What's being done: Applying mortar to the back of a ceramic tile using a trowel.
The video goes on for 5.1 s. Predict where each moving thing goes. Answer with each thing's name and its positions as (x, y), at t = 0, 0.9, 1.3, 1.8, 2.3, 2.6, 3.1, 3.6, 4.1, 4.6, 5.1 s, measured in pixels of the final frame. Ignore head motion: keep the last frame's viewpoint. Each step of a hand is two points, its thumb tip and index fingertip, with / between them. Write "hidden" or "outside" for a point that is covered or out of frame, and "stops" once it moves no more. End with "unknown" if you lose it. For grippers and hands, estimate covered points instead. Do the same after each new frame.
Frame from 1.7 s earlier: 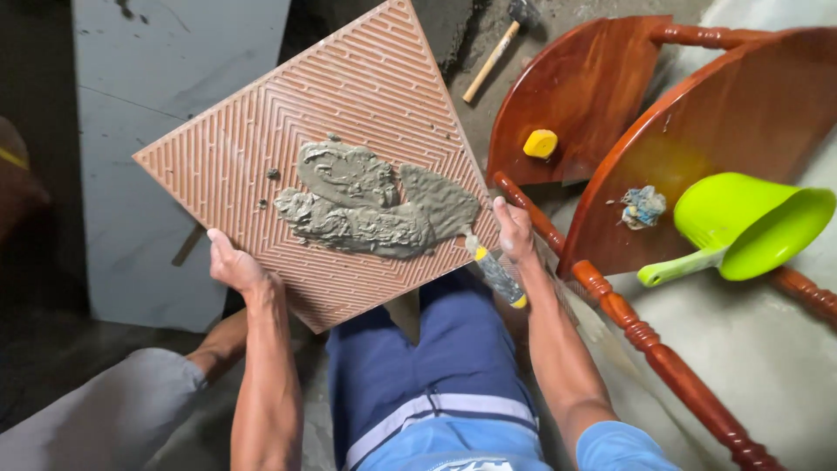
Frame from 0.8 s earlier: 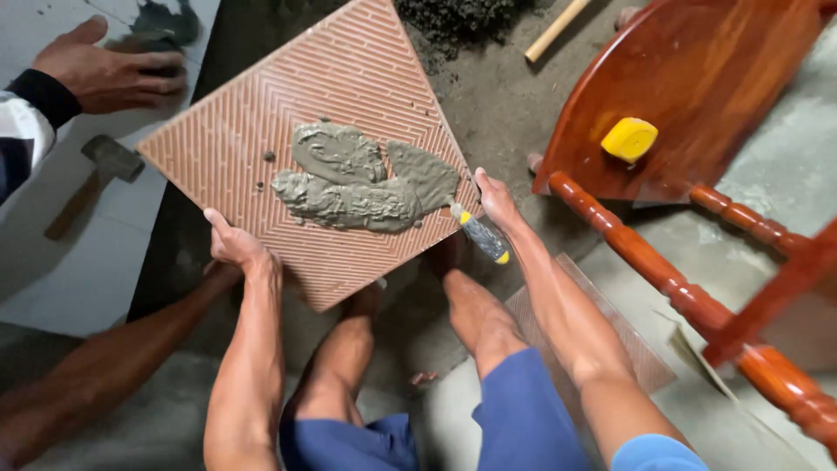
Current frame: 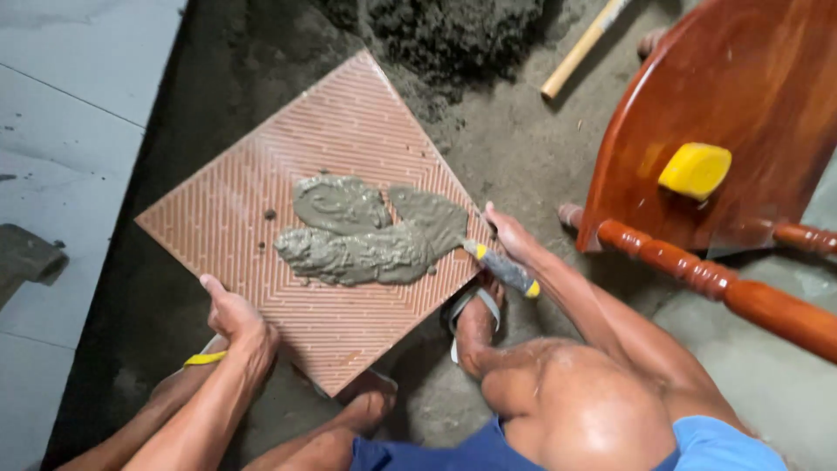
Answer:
square ceramic tile with ridged back: (327, 225) (326, 233) (322, 229) (326, 230) (323, 225) (319, 232) (322, 241) (304, 252) (315, 244) (307, 255) (288, 268)
trowel with yellow and grey handle: (463, 242) (461, 244) (463, 239) (465, 244) (462, 244) (461, 242) (420, 258) (386, 189) (374, 206) (356, 184) (298, 314)
left hand: (209, 271)/(227, 284) (206, 271)/(225, 283) (203, 271)/(231, 282) (209, 271)/(236, 297) (205, 275)/(234, 292) (201, 276)/(238, 292) (197, 284)/(243, 292) (187, 291)/(237, 297) (193, 285)/(238, 292) (175, 290)/(233, 299) (123, 311)/(206, 284)
right hand: (475, 206)/(464, 226) (478, 206)/(472, 225) (482, 203)/(477, 221) (490, 208)/(487, 231) (499, 249)/(507, 260) (479, 268)/(491, 262) (449, 291)/(458, 272) (408, 207)/(432, 200) (409, 228)/(439, 242) (387, 197)/(414, 212) (320, 317)/(352, 311)

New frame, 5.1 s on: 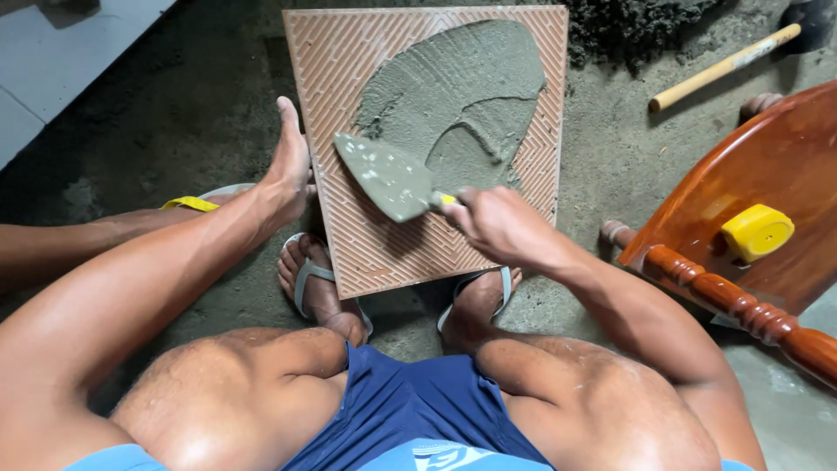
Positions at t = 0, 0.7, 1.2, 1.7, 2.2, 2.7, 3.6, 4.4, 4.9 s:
square ceramic tile with ridged back: (429, 147) (428, 148) (427, 159) (438, 163) (446, 164) (427, 173) (426, 148) stops
trowel with yellow and grey handle: (418, 194) (468, 183) (471, 222) (455, 233) (485, 225) (463, 239) (449, 268) (509, 209) (506, 194)
left hand: (281, 79)/(320, 113) (273, 104)/(320, 106) (280, 104)/(324, 110) (299, 97)/(309, 111) (307, 110)/(320, 119) (301, 116)/(338, 112) (303, 108)/(332, 108) (305, 109)/(326, 113) (306, 106)/(333, 112)
right hand: (449, 207)/(463, 220) (496, 208)/(505, 223) (504, 245)/(502, 248) (490, 262)/(504, 263) (518, 267)/(523, 248) (489, 281)/(496, 266) (489, 283)/(485, 293) (539, 226)/(539, 267) (532, 210)/(538, 252)

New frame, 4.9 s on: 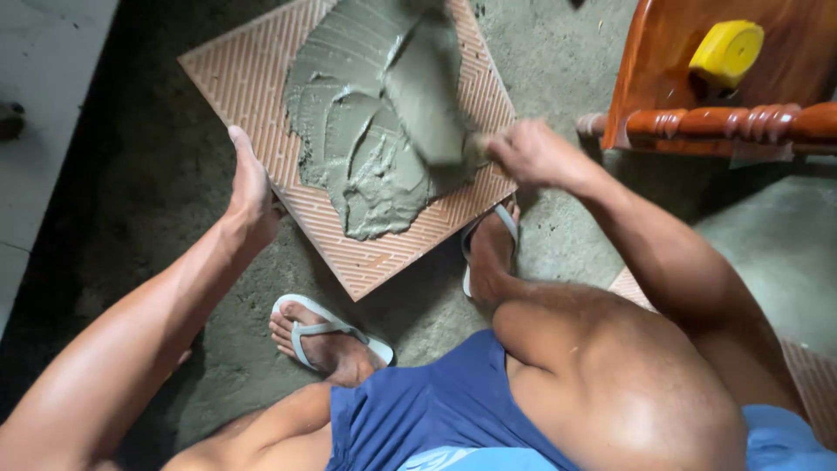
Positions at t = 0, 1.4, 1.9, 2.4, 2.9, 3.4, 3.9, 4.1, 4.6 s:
square ceramic tile with ridged back: (360, 124) (363, 132) (360, 134) (348, 130) (358, 125) (362, 123) (360, 126) (357, 125) (356, 144)
trowel with yellow and grey handle: (455, 131) (393, 65) (380, 76) (341, 137) (470, 72) (483, 84) (462, 153) (447, 97) (388, 240)
left hand: (231, 133)/(269, 134) (224, 126)/(260, 134) (198, 140)/(258, 132) (161, 154)/(276, 155) (196, 134)/(272, 147) (203, 119)/(275, 152) (208, 135)/(276, 151) (202, 138)/(262, 139) (182, 152)/(248, 139)
right hand: (486, 135)/(511, 172) (425, 77)/(443, 111) (407, 83)/(416, 115) (380, 134)/(409, 163) (502, 93)/(519, 120) (512, 112)/(526, 139) (506, 156)/(516, 184) (478, 109)/(500, 140) (424, 246)/(440, 242)

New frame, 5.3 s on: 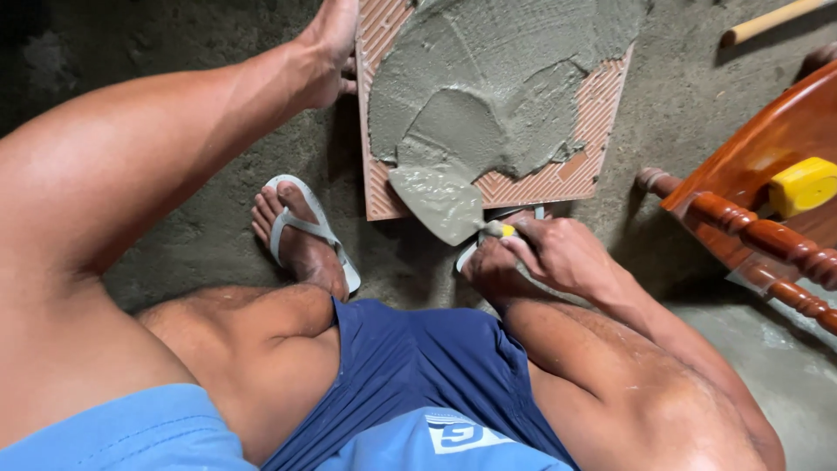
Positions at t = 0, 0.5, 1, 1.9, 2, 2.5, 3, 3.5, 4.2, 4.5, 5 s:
square ceramic tile with ridged back: (494, 76) (494, 80) (490, 83) (494, 87) (495, 87) (493, 85) (495, 89) (497, 92) (489, 77) (483, 62) (494, 48)
trowel with yellow and grey handle: (468, 220) (473, 209) (501, 188) (503, 208) (500, 207) (522, 179) (492, 193) (484, 179) (481, 78) outside outside
left hand: outside/(368, 8) outside/(363, 22) (379, 11)/(369, 41) (365, 81)/(362, 59) (365, 81)/(359, 59) (367, 85)/(369, 52) (362, 82)/(361, 63) (375, 30)/(370, 50) (357, 3)/(386, 28) outside/(384, 12) outside/(391, 4)
right hand: (512, 241)/(508, 228) (514, 233)/(531, 233) (541, 220)/(559, 219) (543, 239)/(568, 227) (539, 239)/(560, 225) (567, 211)/(591, 215) (536, 223)/(552, 218) (529, 199)/(541, 186) (522, 98)/(556, 93) (532, 15)/outside outside

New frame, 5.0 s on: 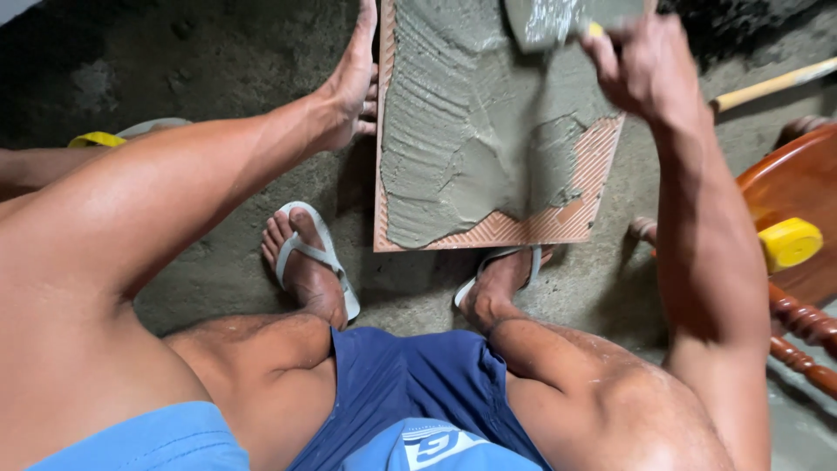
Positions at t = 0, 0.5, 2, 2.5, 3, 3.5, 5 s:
square ceramic tile with ridged back: (504, 107) (495, 108) (538, 122) (536, 125) (530, 122) (525, 129) (520, 125)
trowel with yellow and grey handle: (560, 20) outside (540, 45) (533, 35) (439, 37) outside (497, 31)
left hand: (360, 8)/(414, 62) outside/(405, 24) outside/(423, 82) outside/(414, 81) outside/(412, 73) (356, 9)/(435, 94) outside/(406, 81)
right hand: (590, 37)/(600, 54) outside/(545, 26) (537, 89)/(542, 117) (546, 67)/(561, 88) (467, 81)/(481, 112) outside/(467, 23) (528, 74)/(548, 90)

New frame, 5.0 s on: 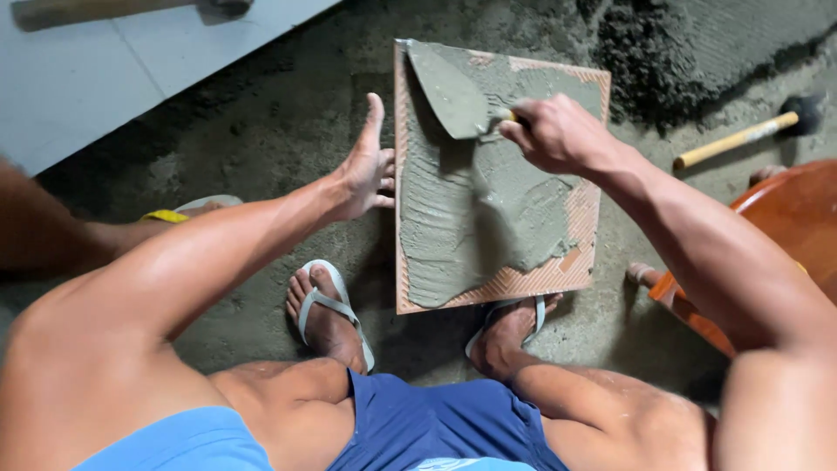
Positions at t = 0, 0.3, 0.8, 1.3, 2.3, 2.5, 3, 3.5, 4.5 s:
square ceramic tile with ridged back: (497, 177) (502, 174) (504, 174) (508, 172) (501, 166) (501, 166) (495, 175) (485, 179) (485, 197)
trowel with yellow and grey handle: (473, 111) (485, 139) (549, 120) (600, 133) (600, 136) (531, 137) (471, 165) (465, 226) (468, 303)
left hand: (373, 85)/(407, 151) (378, 86)/(410, 151) (385, 86)/(415, 152) (393, 84)/(415, 150) (384, 102)/(422, 155) (377, 102)/(413, 154) (349, 100)/(415, 159) (337, 97)/(408, 157) (378, 146)/(409, 167)
right hand: (501, 140)/(519, 151) (519, 166)/(537, 172) (562, 149)/(580, 162) (608, 156)/(622, 168) (621, 157)/(619, 180) (561, 154)/(561, 165) (507, 171)/(514, 182) (495, 233)/(507, 239) (515, 325)/(515, 301)

